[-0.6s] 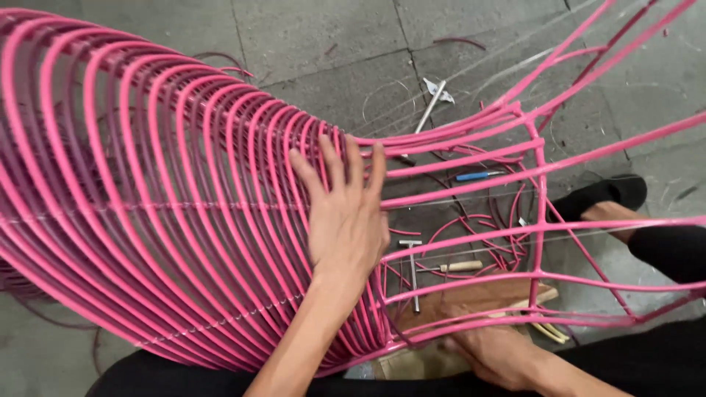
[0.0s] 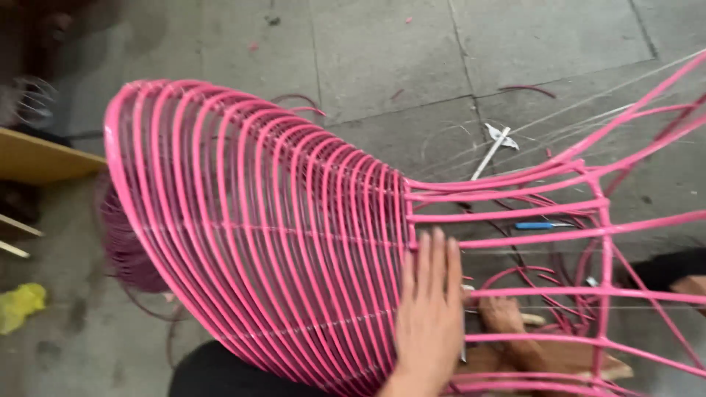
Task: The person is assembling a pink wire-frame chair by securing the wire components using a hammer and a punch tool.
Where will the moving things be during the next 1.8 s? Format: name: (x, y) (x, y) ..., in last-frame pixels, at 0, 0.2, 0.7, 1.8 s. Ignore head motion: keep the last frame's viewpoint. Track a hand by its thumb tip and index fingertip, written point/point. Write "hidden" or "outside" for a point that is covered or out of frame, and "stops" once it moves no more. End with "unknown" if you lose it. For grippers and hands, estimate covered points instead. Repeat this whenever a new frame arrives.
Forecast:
pink wire-frame chair: (359, 254) (362, 259) (373, 266) (396, 300)
wooden-handled tool: (525, 319) (539, 310) (542, 316) outside
T-shaped metal tool: (464, 325) (464, 325) hidden (606, 386)
left hand: (465, 301)/(446, 247) (465, 292)/(451, 250) (477, 294)/(457, 258) (376, 275)/(342, 239)
right hand: (457, 294)/(452, 285) (456, 302)/(451, 293) (492, 328)/(485, 321) (635, 391)/(633, 386)

